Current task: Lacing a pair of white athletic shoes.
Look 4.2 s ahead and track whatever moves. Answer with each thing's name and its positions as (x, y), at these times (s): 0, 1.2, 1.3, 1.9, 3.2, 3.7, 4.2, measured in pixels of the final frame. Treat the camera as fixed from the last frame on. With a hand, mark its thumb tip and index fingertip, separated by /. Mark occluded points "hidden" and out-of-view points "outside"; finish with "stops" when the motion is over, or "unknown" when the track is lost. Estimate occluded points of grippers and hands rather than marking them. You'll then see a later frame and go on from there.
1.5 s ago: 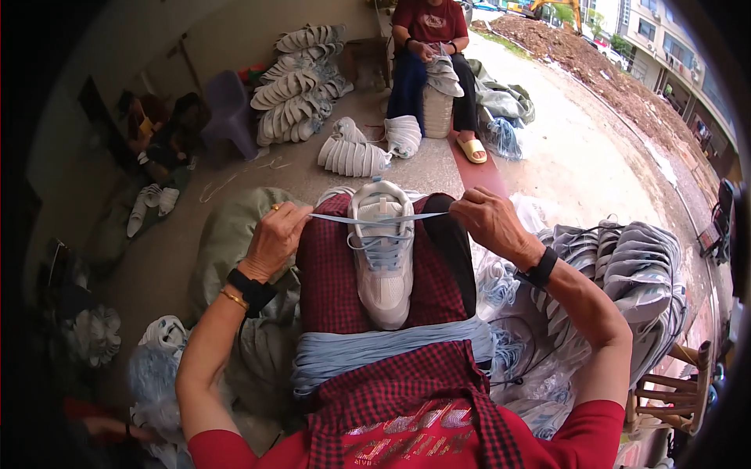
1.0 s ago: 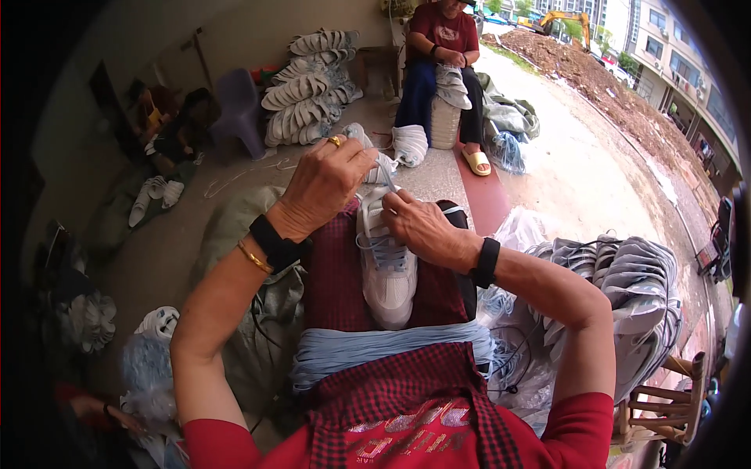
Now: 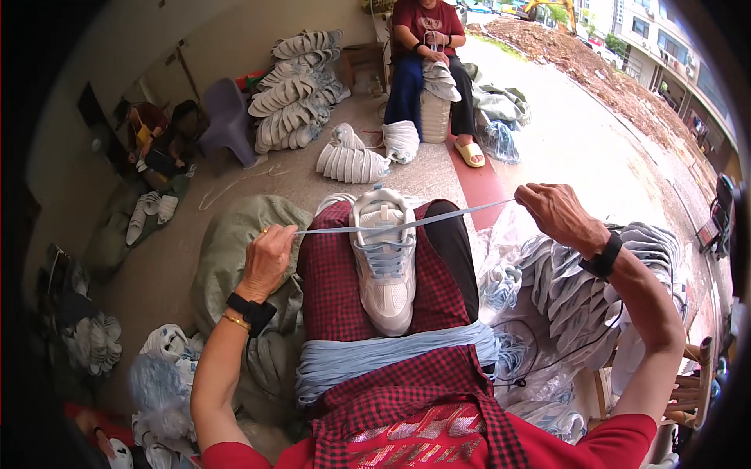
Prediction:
light blue shoelace: (384, 234) (395, 243) (395, 243) (392, 245) (378, 250) stops
left hand: (292, 236)/(295, 228) (386, 225)/(390, 219) (387, 226)/(390, 219) (393, 226)/(397, 219) (343, 231)/(342, 228) (345, 236)/(345, 230) (350, 233)/(348, 230)
right hand: (525, 202)/(528, 199) (415, 231)/(418, 230) (416, 231)/(419, 230) (410, 229)/(412, 227) (379, 220)/(364, 212) (377, 231)/(360, 215) (375, 231)/(360, 216)

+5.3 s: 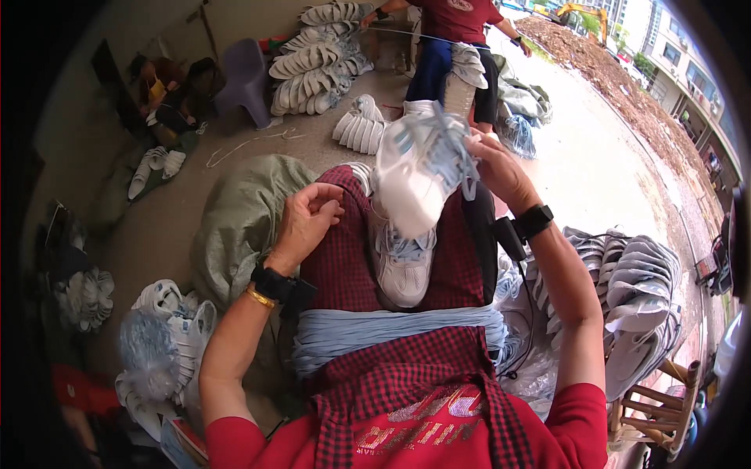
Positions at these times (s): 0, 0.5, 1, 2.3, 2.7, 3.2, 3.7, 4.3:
stack of laced white shoe uppers: (420, 171) (400, 239) (500, 138) (416, 240) (424, 249) (481, 195) (528, 251) (506, 274)
light blue shoelace: (446, 152) (405, 235) hidden (443, 257) (469, 275) (553, 212) (552, 237) (516, 265)
left hand: (336, 202)/(340, 193) (354, 157)/(365, 168) (391, 183)/(385, 195) (380, 187)/(389, 202) (388, 186)/(399, 200) (360, 183)/(349, 199) (343, 197)/(342, 194) (359, 195)/(355, 189)
right hand: (468, 140)/(451, 141) (409, 210)/(411, 193) (534, 157)/(510, 126) (445, 267)/(427, 235) (451, 272)/(441, 245) (551, 206)/(534, 181) (556, 247)/(557, 237) (520, 273)/(524, 264)

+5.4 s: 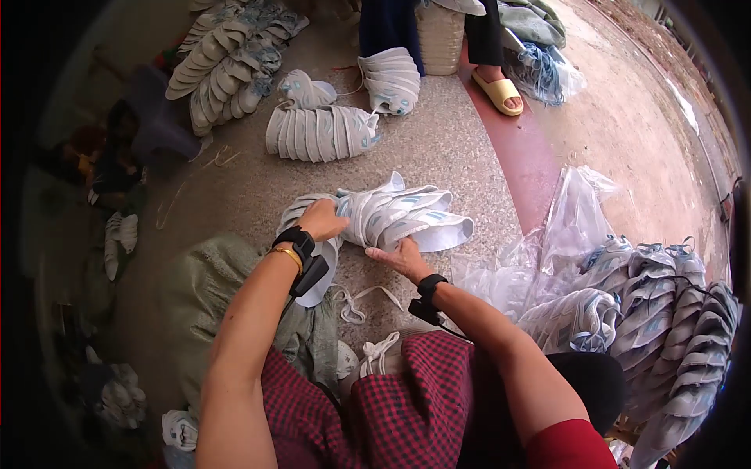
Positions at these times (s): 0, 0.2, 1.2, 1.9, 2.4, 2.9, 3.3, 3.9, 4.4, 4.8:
stack of unlaced white shoe uppers: (399, 218) (397, 217) (192, 181) hidden (408, 454) (406, 444) stops
right hand: (367, 253)/(387, 228) (369, 238)/(380, 214) (244, 261)/(285, 62) unknown

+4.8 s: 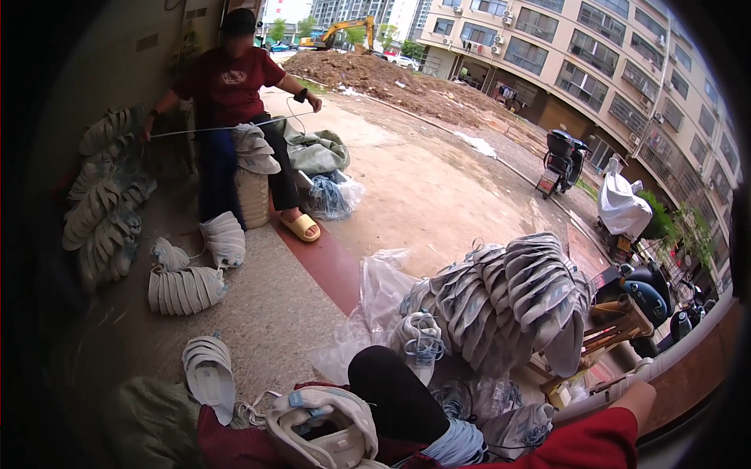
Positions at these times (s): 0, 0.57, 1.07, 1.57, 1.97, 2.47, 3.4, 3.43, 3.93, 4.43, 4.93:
stack of unlaced white shoe uppers: (323, 431) (323, 431) (323, 431) (323, 431) (324, 439) (323, 448) (337, 434) (337, 435) (328, 434) (325, 437) (336, 448)
left hand: outside (305, 466)/(311, 466) outside outside (294, 395)/(284, 354) (260, 428)/(246, 397) (282, 394)/(267, 360) (280, 395)/(266, 363) (270, 396)/(258, 367) (261, 394)/(246, 367) (263, 432)/(255, 391)
right hand: (476, 460)/outside (492, 466)/outside (523, 458)/(517, 468) (413, 401)/(404, 403) (372, 402)/(360, 399) (391, 310)/(387, 316) (348, 308)/(355, 312) (349, 304)/(355, 308) (359, 311)/(359, 301) (406, 384)/(401, 370) (366, 398)/(335, 387)

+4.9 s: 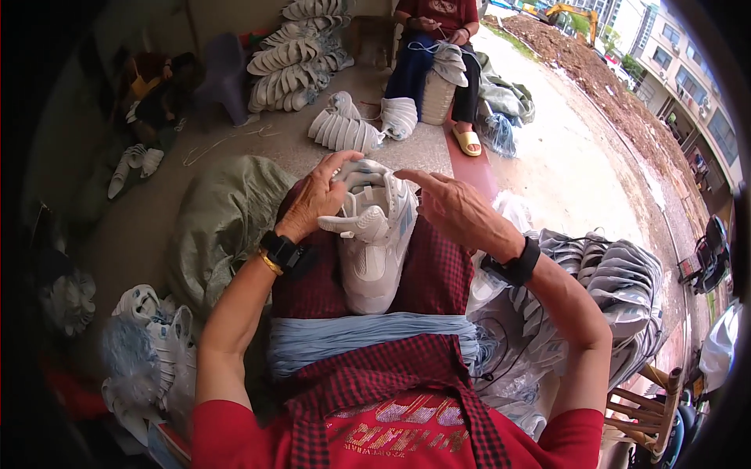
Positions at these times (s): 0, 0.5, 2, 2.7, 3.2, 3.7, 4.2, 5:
left hand: (339, 187)/(359, 158) (364, 215)/(358, 201) (374, 183)/(372, 175) (379, 176)/(375, 180) (359, 231)/(346, 222) outside (344, 319)/(351, 313) (382, 314)/(386, 305)
right hand: (428, 208)/(414, 179) (410, 215)/(402, 197) (409, 192)/(406, 181) (389, 196)/(392, 181) (385, 213)/(391, 185) (424, 320)/(420, 310) (412, 305)/(408, 301) (411, 312)/(407, 311)

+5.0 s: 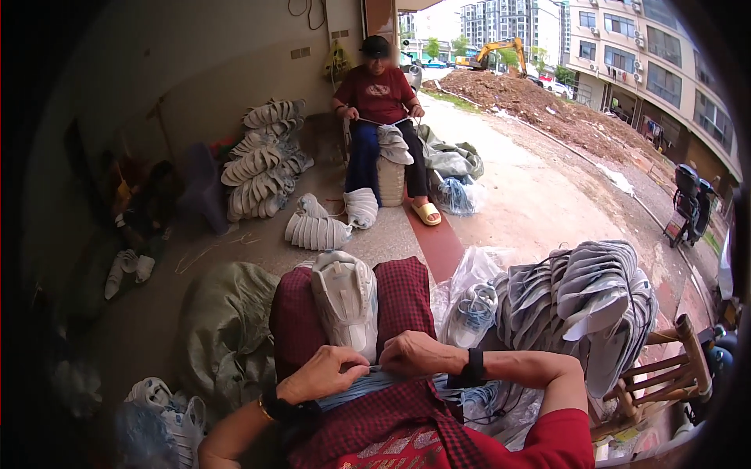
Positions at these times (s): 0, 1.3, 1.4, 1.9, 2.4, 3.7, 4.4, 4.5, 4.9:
light blue shoelace: (373, 369) (362, 312) (403, 351) (367, 354) (391, 353) stops
left hand: (367, 370)/(370, 363) (226, 297)/(243, 329) (321, 339)/(329, 350) (364, 356)/(360, 355) (347, 312)/(345, 310) (345, 305)/(347, 301) stops
right hand: (395, 366)/(392, 366) (502, 264)/(505, 262) (466, 248)/(465, 245) (369, 348)/(372, 353) (365, 315)/(367, 311) (371, 307)/(371, 302) stops

